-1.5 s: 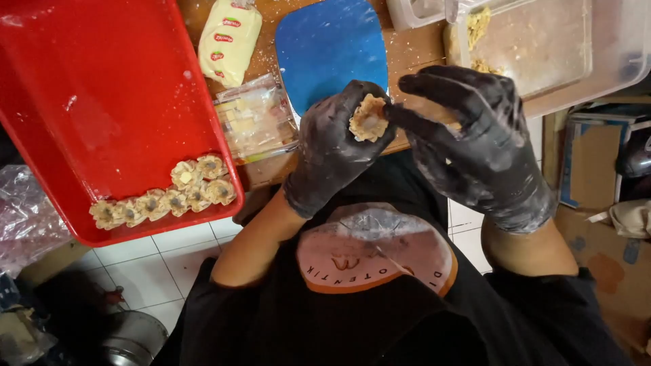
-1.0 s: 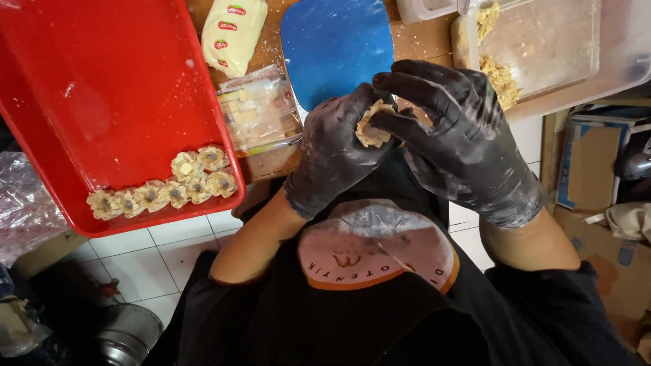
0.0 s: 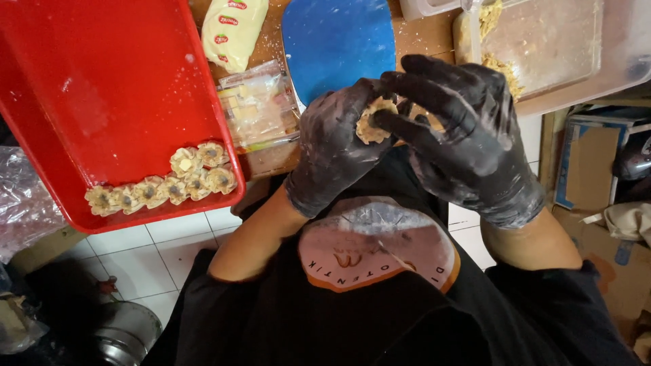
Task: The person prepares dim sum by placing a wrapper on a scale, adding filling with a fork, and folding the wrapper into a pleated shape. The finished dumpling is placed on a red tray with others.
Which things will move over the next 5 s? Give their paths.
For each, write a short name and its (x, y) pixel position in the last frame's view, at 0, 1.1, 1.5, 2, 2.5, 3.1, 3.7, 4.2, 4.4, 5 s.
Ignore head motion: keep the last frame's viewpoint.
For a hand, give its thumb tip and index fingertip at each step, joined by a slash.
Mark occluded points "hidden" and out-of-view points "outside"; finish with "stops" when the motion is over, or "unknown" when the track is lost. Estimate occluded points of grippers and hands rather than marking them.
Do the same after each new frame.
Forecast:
pleated dumpling: (376, 120) (369, 93) (372, 121) (369, 118) (367, 125) (296, 115) (158, 158) (123, 166) (130, 162) (157, 169)
left hand: (405, 121)/(383, 89) (390, 100)/(366, 56) (397, 119)/(386, 98) (407, 111)/(380, 99) (396, 121)/(379, 98) (315, 122)/(295, 88) (159, 176)/(148, 171) (53, 204)/(73, 155) (75, 217)/(41, 201) (60, 223)/(32, 205)
right hand: (412, 133)/(378, 114) (440, 131)/(405, 97) (400, 120)/(374, 114) (407, 103)/(384, 111) (415, 139)/(390, 108) (351, 125)/(311, 92) (178, 174)/(111, 130) (119, 179)/(50, 167) (112, 179)/(84, 170) (135, 176)/(132, 168)

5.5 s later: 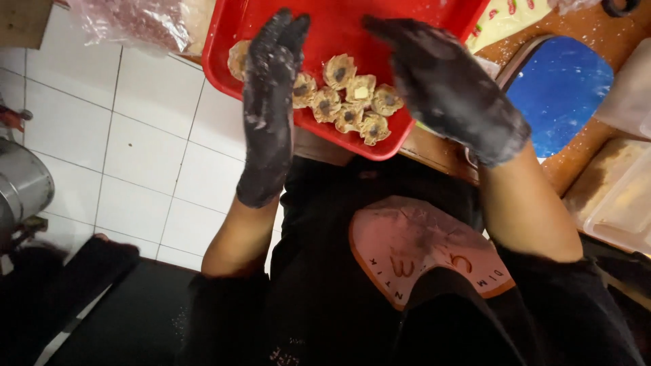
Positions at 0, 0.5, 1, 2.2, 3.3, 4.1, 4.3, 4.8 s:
round dumpling wrapper: hidden hidden hidden hidden outside (537, 137) (550, 178) (637, 179)
left hand: (286, 66)/(280, 18) (498, 107)/(522, 90) outside (510, 75)/(528, 29) (552, 89)/(575, 74) (532, 112)/(547, 108) (503, 158)/(518, 135) (566, 142)/(564, 150)
right hand: (393, 34)/(357, 17) (590, 139)/(589, 105) outside unknown

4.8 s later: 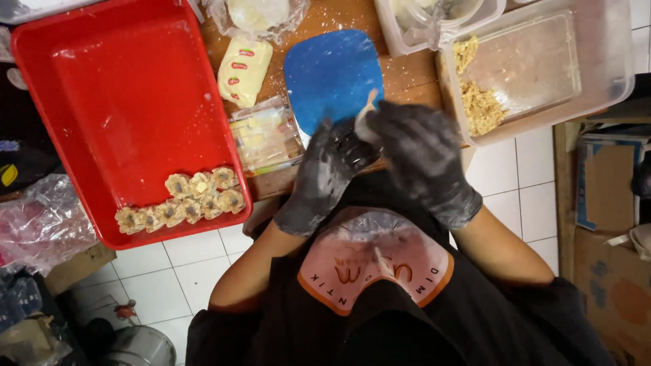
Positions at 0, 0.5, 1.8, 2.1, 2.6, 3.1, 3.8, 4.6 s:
round dumpling wrapper: (366, 120) (364, 118) (416, 103) (418, 105) (413, 107) (413, 109) (419, 112) (420, 113)
metal fork: (436, 22) (436, 22) (557, 41) (551, 45) (549, 47) (535, 56) (595, 79) (585, 99)
lump of dumpling filling: hidden hidden (502, 40) (502, 40) (502, 40) (502, 40) (572, 47) (545, 86)
left hand: (335, 118)/(361, 114) (357, 137)/(346, 106) (398, 93)/(399, 83) (410, 128)/(400, 92) (404, 132)/(396, 98) (403, 131)/(397, 98) (405, 126)/(400, 99) (407, 128)/(403, 100)
right hand: (369, 152)/(368, 133) (438, 57)/(459, 12) (616, 32)/(584, 50) (607, 26)/(581, 44) (599, 24)/(556, 43) (575, 39)/(547, 47) outside outside/(642, 89)

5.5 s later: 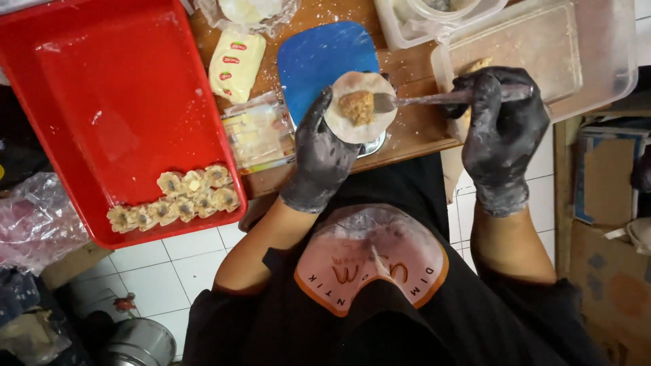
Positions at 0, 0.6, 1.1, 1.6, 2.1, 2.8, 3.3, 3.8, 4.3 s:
round dumpling wrapper: (359, 107) (356, 107) (344, 96) (341, 89) (326, 85) (366, 113) (342, 99) (330, 88) (330, 88)
metal fork: (442, 99) (423, 91) (439, 93) (455, 98) (472, 101) (434, 91) (451, 68) (451, 58) (421, 71)
lump of dumpling filling: (357, 107) (349, 111) (340, 99) (334, 90) (321, 89) (363, 115) (339, 101) (329, 88) (329, 88)
left hand: (327, 90)/(354, 78) (314, 98)/(350, 79) (302, 97)/(308, 80) (297, 98)/(302, 80) (288, 97)/(296, 78) (342, 123)/(330, 89) (324, 119)/(307, 77) (295, 86)/(290, 60) (253, 99)/(249, 69)
right hand: (493, 77)/(479, 80) (478, 63)/(464, 74) (513, 75)/(494, 82) (533, 91)/(523, 85) (547, 94)/(546, 82) (524, 56)/(503, 68) (519, 29)/(505, 42) (518, 42)/(497, 48) (474, 57)/(458, 60)

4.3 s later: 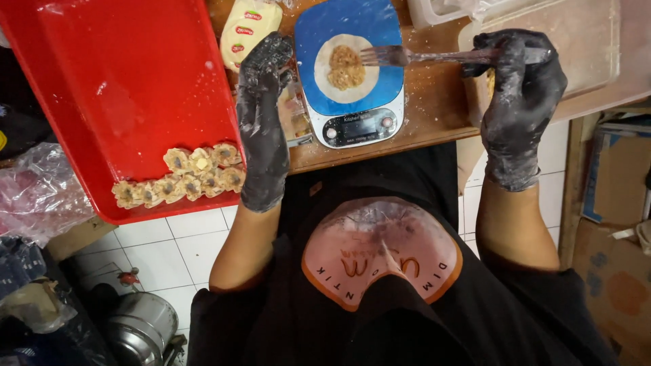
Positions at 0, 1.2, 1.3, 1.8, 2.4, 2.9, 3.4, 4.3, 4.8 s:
metal fork: (453, 56) outside (642, 87) (594, 89) (598, 77) (606, 87) (587, 76) (424, 63) (438, 69)
left hand: (270, 78)/(267, 46) (447, 92)/(464, 68) (438, 96)/(451, 76) (431, 111)/(439, 94) (439, 104)/(456, 87) (414, 124)/(429, 106) (413, 136)/(443, 127) (297, 114)/(298, 88) (298, 117)/(300, 93)
right hand: (514, 42)/(494, 45) outside outside/(650, 90) outside/(610, 87) outside/(632, 75) outside outside/(628, 71) (469, 48)/(453, 53) (489, 62)/(474, 62)

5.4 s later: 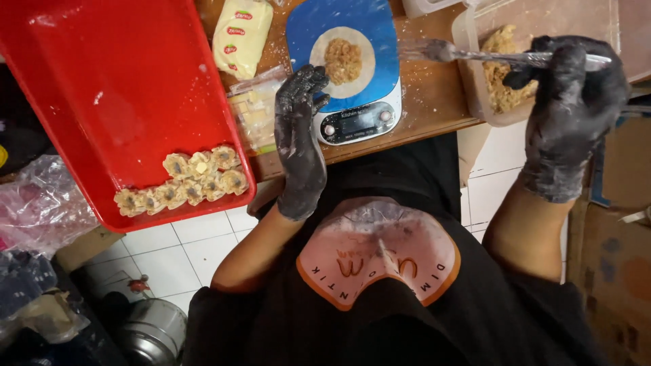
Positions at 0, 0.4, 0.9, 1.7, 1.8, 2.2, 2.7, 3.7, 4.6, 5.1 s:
metal fork: (498, 57) (503, 78) (577, 62) (592, 74) (585, 72) (585, 65) (473, 59) (449, 79) (582, 87) (579, 88)
left hand: (302, 102)/(307, 74) (353, 94)/(360, 69) (387, 93)/(400, 69) (432, 120)/(433, 93) (417, 121)/(431, 105) (442, 103)/(460, 90) (300, 133)/(295, 120) (347, 106)/(358, 85) (450, 127)/(467, 110) (411, 129)/(429, 113)
right hand: (568, 50)/(548, 52) (569, 72)/(548, 72) (647, 66)/(629, 64) outside/(638, 74) outside/(634, 72) outside/(635, 55) (547, 55)/(518, 53) (514, 88)/(493, 89) outside/(619, 91) outside/(628, 94)

